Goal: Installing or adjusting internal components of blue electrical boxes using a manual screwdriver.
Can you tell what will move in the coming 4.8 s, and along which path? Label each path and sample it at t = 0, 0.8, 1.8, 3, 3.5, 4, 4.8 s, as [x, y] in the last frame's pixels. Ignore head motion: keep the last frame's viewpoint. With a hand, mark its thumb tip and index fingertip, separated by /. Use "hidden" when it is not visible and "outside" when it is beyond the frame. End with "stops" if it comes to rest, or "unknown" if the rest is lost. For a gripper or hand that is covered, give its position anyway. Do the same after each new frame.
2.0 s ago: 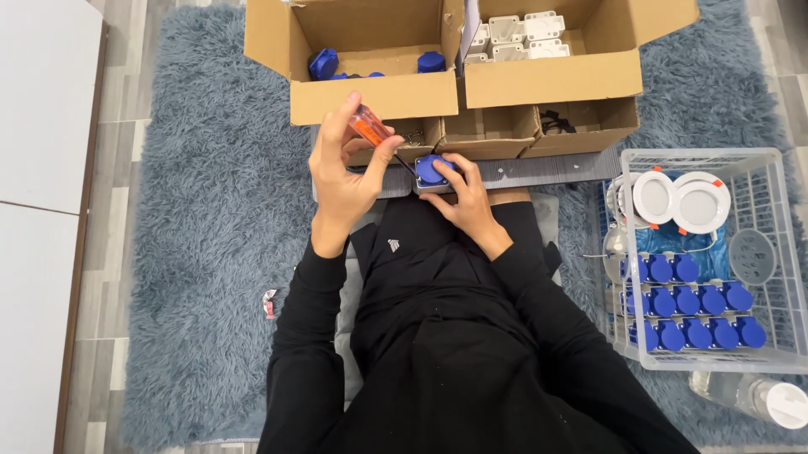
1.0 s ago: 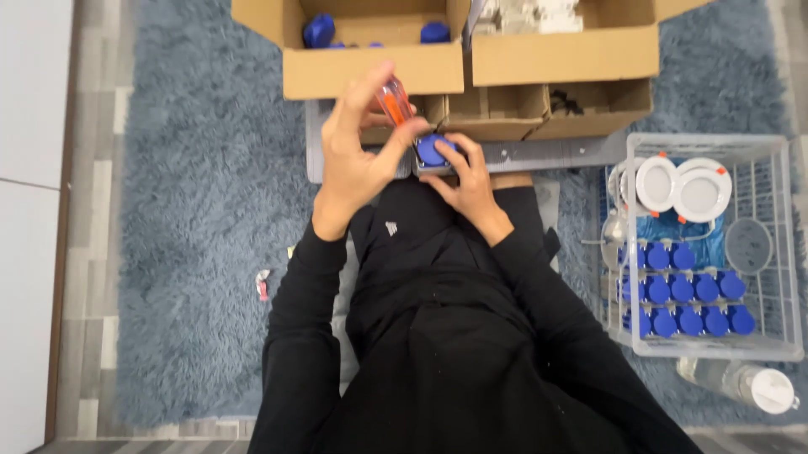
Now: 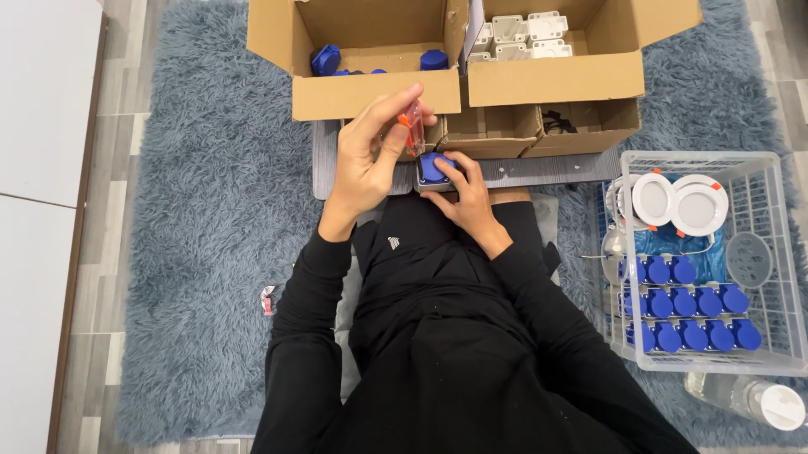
left hand: [411, 127]/[419, 90] [429, 134]/[425, 89] [416, 129]/[427, 88] [420, 131]/[428, 90] [423, 135]/[435, 96] [414, 132]/[426, 92] [435, 140]/[430, 89]

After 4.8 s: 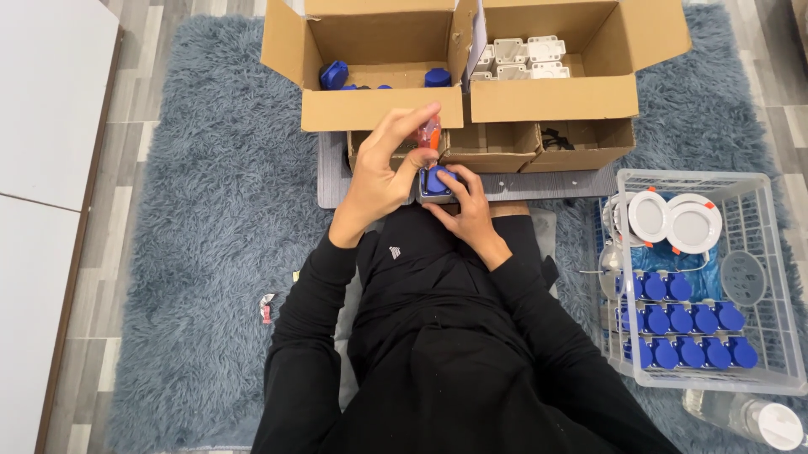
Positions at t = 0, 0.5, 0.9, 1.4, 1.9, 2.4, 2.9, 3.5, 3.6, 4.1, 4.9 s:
left hand: [441, 152]/[438, 104] [445, 155]/[441, 107] [453, 164]/[443, 110] [443, 158]/[444, 112] [442, 156]/[443, 115] [436, 148]/[440, 115] [430, 150]/[445, 117] [432, 153]/[444, 116] [450, 173]/[441, 118] [440, 160]/[437, 111] [423, 144]/[436, 106]

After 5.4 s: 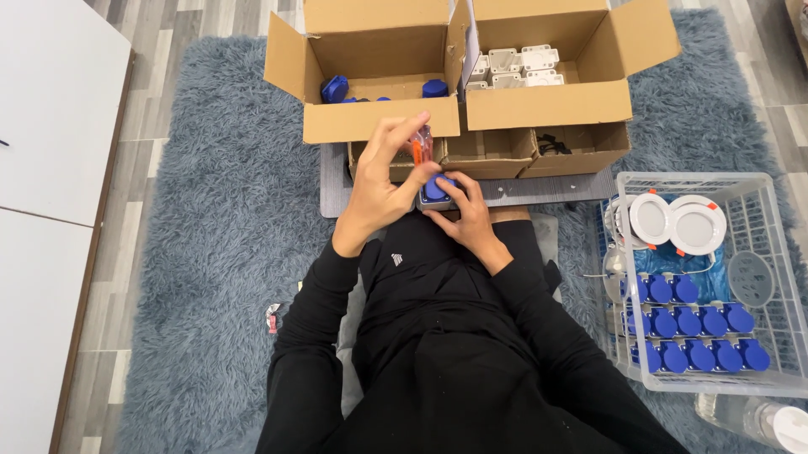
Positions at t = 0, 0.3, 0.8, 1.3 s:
orange-handled screwdriver: [422, 150] [423, 147] [426, 152] [468, 263]
left hand: [439, 165]/[426, 113] [437, 159]/[419, 105] [437, 164]/[422, 110] [468, 269]/[480, 248]

